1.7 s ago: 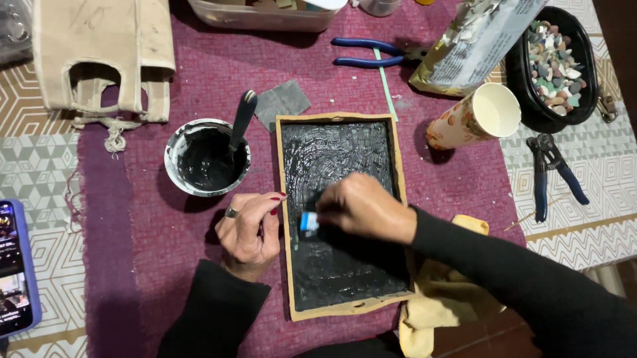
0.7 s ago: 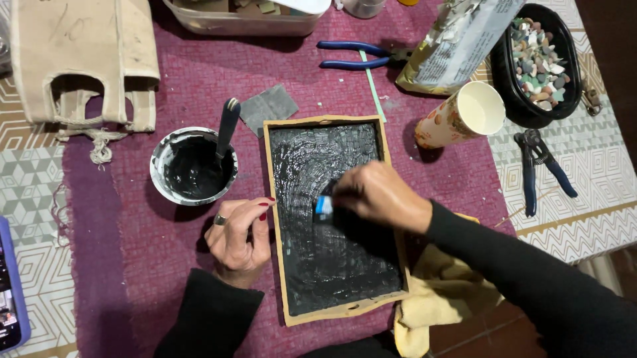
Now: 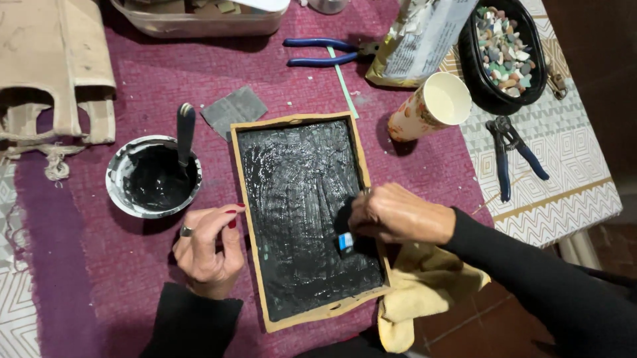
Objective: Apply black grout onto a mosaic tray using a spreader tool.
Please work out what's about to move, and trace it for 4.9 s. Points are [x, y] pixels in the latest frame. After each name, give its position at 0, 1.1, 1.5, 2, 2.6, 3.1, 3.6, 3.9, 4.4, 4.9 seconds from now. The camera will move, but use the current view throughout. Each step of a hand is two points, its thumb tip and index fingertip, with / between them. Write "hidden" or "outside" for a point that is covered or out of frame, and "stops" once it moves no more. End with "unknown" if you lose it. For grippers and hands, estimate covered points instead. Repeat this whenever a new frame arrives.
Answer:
blue plastic card spreader: [346, 244] [339, 212] [317, 150] [317, 240] [301, 229] [282, 208] [287, 261] [271, 220] [311, 204] [297, 232]
right hand: [372, 236]/[364, 228] [356, 197]/[349, 197] [341, 141]/[333, 139] [341, 226]/[333, 226] [330, 232]/[328, 225] [308, 203]/[303, 196] [306, 261]/[304, 258] [291, 218]/[290, 210] [333, 206]/[333, 201] [317, 228]/[318, 223]

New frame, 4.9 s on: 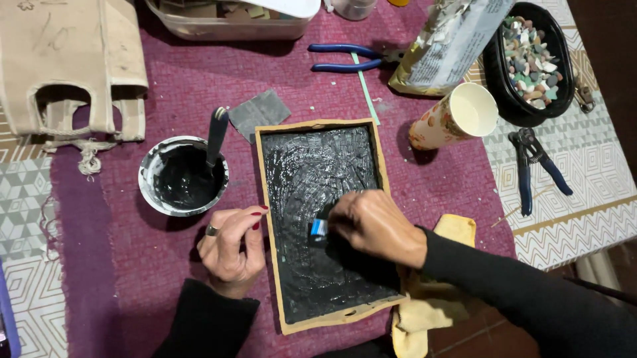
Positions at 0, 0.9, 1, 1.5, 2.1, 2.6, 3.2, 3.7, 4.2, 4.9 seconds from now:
blue plastic card spreader: [318, 231] [337, 236] [333, 222] [333, 190] [328, 220] [111, 188] [135, 170] [163, 159] [158, 170] [157, 173]
dark-handled metal spoon: [215, 141] [215, 141] [215, 141] [215, 141] [215, 141] [215, 141] [236, 178] [274, 172] [260, 174] [242, 195]
left hand: [256, 215]/[261, 214] [255, 214]/[260, 213] [255, 215]/[259, 214] [257, 218]/[264, 216] [311, 240]/[319, 235] [84, 222]/[91, 218] [109, 185]/[111, 185] [141, 160]/[138, 159] [143, 165]/[142, 163] [134, 163]/[135, 162]
right hand: [339, 229]/[340, 223] [369, 237]/[361, 228] [361, 223]/[356, 216] [360, 181]/[352, 179] [351, 241]/[338, 245] [248, 133]/[242, 79] [242, 206]/[213, 190] [301, 209]/[292, 185] [271, 206]/[264, 190] [255, 218]/[243, 206]

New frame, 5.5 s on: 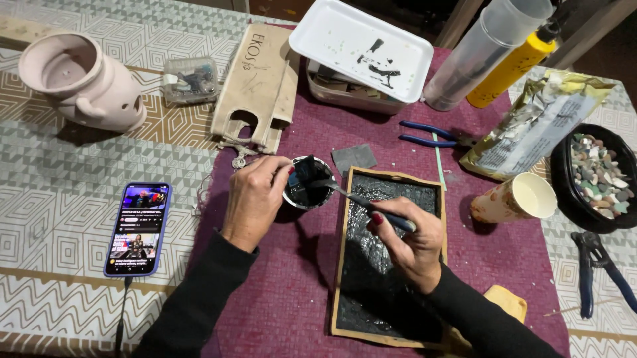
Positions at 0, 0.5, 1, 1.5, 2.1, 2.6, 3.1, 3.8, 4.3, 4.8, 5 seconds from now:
blue plastic card spreader: [303, 172] [295, 181] [296, 180] [305, 183] [298, 182] [297, 178] [295, 159] [462, 185] [455, 187] [460, 237] [448, 241]
dark-handled metal spoon: [362, 202] [377, 188] [358, 211] [348, 206] [352, 208] [348, 203] [355, 180] stops
left hand: [288, 168]/[290, 167] [284, 188]/[287, 189] [283, 196]/[290, 190] [296, 202]/[302, 192] [287, 199]/[293, 189] [283, 192]/[291, 185] [280, 171]/[275, 165] [449, 202]/[441, 203] [450, 215]/[444, 211] [359, 234]/[362, 223] [358, 231]/[359, 220]
right hand: [373, 216]/[369, 206] [405, 200]/[399, 192] [368, 233]/[369, 221] [358, 227]/[355, 212] [362, 229]/[359, 217] [354, 215]/[349, 202] [380, 213]/[379, 200] [464, 212]/[462, 209] [459, 206]/[462, 202] [473, 255]/[474, 228] [472, 258]/[461, 243]

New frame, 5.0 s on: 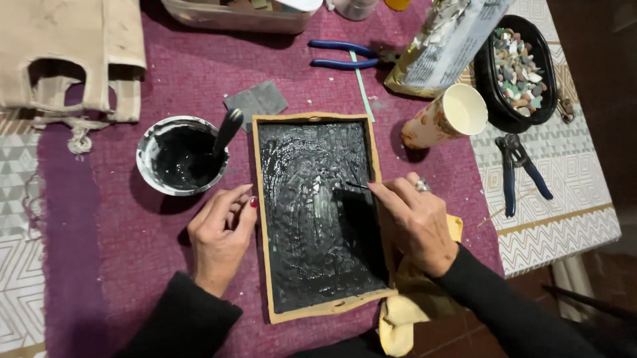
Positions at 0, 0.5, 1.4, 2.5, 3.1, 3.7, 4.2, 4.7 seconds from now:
blue plastic card spreader: [356, 187] [331, 173] [328, 185] [342, 189] [335, 201] [321, 217] [320, 181] [312, 190]
right hand: [382, 199]/[369, 187] [345, 181]/[339, 176] [336, 197]/[334, 194] [355, 204]/[354, 198] [348, 211]/[345, 207] [332, 230]/[327, 224] [328, 193]/[328, 193] [320, 206]/[319, 204]

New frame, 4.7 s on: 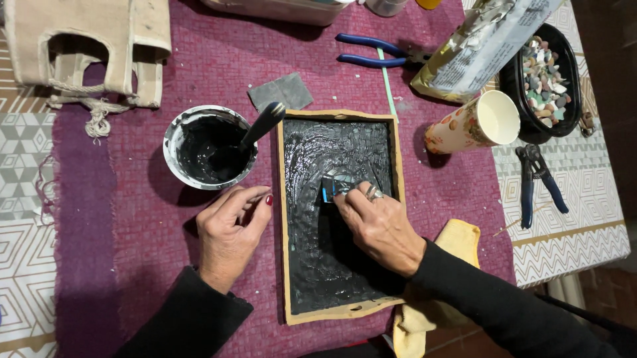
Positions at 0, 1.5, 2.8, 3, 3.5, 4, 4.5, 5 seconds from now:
blue plastic card spreader: [334, 189] [329, 214] [323, 204] [322, 216] [335, 232] [325, 219] [331, 236] [331, 214]
right hand: [343, 206]/[340, 204] [339, 231]/[336, 226] [332, 221]/[329, 215] [331, 232]/[327, 227] [355, 236]/[351, 232] [338, 232]/[333, 226] [349, 248]/[339, 242] [346, 224]/[342, 220]

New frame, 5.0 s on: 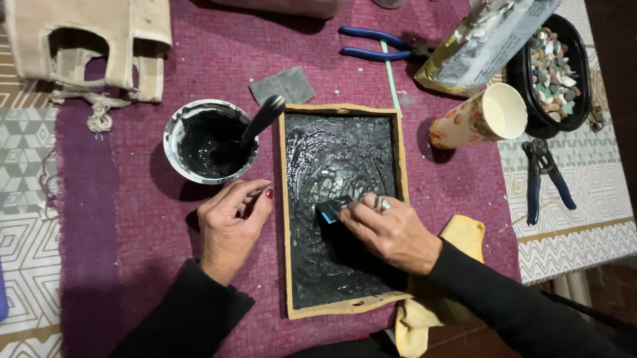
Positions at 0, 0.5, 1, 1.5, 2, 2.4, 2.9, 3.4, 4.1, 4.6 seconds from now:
blue plastic card spreader: [332, 210] [337, 230] [322, 211] [322, 235] [330, 249] [333, 226] [342, 252] [343, 233] [349, 228] [340, 252]
right hand: [348, 220]/[344, 215] [355, 242]/[348, 234] [335, 225]/[330, 219] [334, 248]/[330, 243] [353, 264]/[338, 252] [350, 236]/[344, 228] [364, 264]/[351, 254] [358, 243]/[351, 235] [368, 239]/[359, 228] [361, 265]/[349, 251]

